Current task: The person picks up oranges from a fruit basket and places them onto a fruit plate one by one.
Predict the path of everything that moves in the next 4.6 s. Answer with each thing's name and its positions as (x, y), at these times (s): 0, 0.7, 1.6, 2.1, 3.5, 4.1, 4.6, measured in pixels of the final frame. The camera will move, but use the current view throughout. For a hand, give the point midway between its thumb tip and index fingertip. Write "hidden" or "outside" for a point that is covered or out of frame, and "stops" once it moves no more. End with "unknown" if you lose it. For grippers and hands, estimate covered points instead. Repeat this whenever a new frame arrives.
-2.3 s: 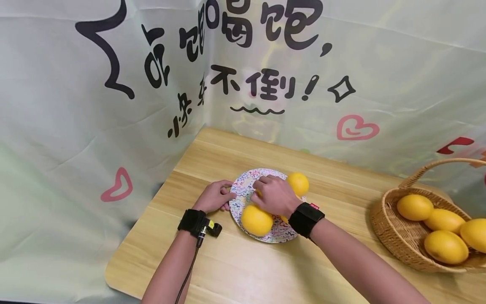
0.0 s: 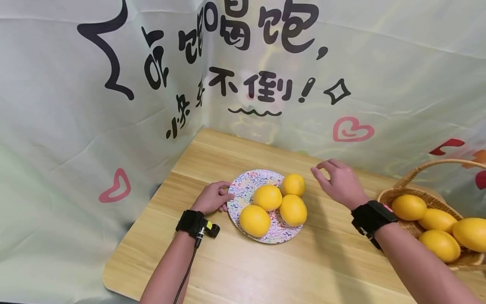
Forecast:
orange: (409, 207) (409, 207) (409, 207) hidden (395, 211) (399, 193) (380, 178)
right hand: (320, 172) (386, 179) (421, 204) unknown

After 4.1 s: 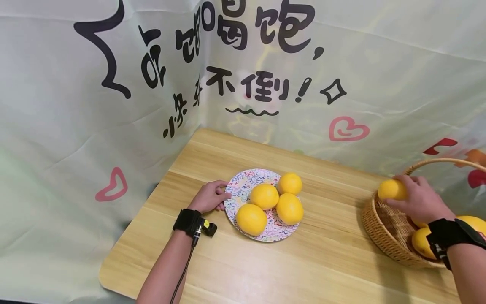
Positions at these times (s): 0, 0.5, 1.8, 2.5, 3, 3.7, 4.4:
orange: (393, 191) (375, 177) (313, 163) (277, 163) (267, 172) stops
right hand: (395, 190) (375, 177) (313, 163) (277, 162) (267, 168) (274, 168) (331, 161)

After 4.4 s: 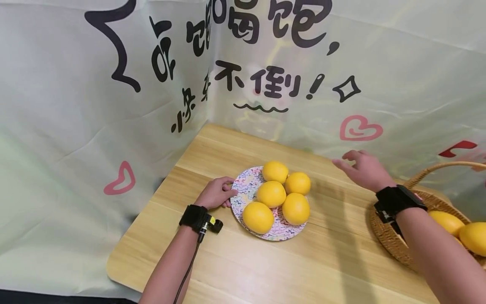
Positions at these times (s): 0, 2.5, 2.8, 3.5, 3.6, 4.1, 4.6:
orange: hidden (437, 242) (433, 241) (414, 231) (413, 231) (417, 222) (416, 200)
right hand: (342, 161) (422, 236) (423, 233) (411, 220) (411, 220) (421, 210) (416, 191)

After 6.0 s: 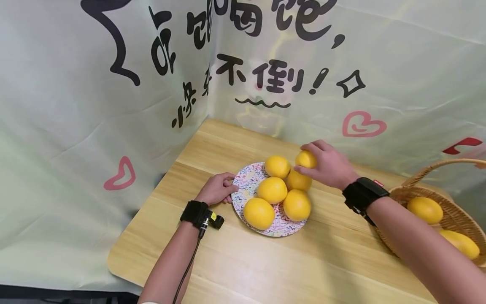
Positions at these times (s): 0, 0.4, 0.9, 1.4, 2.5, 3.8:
orange: (308, 160) (280, 162) (262, 161) (254, 168) (252, 170) (248, 170)
right hand: (303, 160) (278, 160) (258, 162) (249, 168) (260, 165) (378, 173)

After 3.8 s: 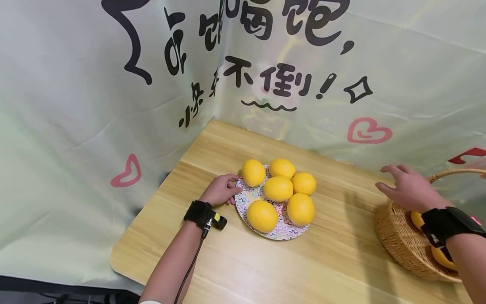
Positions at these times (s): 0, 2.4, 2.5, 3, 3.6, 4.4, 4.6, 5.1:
orange: (449, 255) hidden (434, 238) (427, 215) (388, 202) (329, 215) (320, 219) (298, 225)

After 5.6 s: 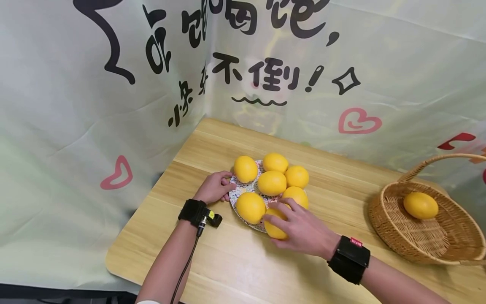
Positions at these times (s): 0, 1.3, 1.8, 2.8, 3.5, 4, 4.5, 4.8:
orange: (421, 205) (421, 205) (421, 205) (421, 205) (417, 203) (416, 205) (410, 205) (404, 203)
right hand: (273, 232) (282, 225) (292, 223) (386, 196) (418, 197) (421, 199) (419, 201) (408, 200)

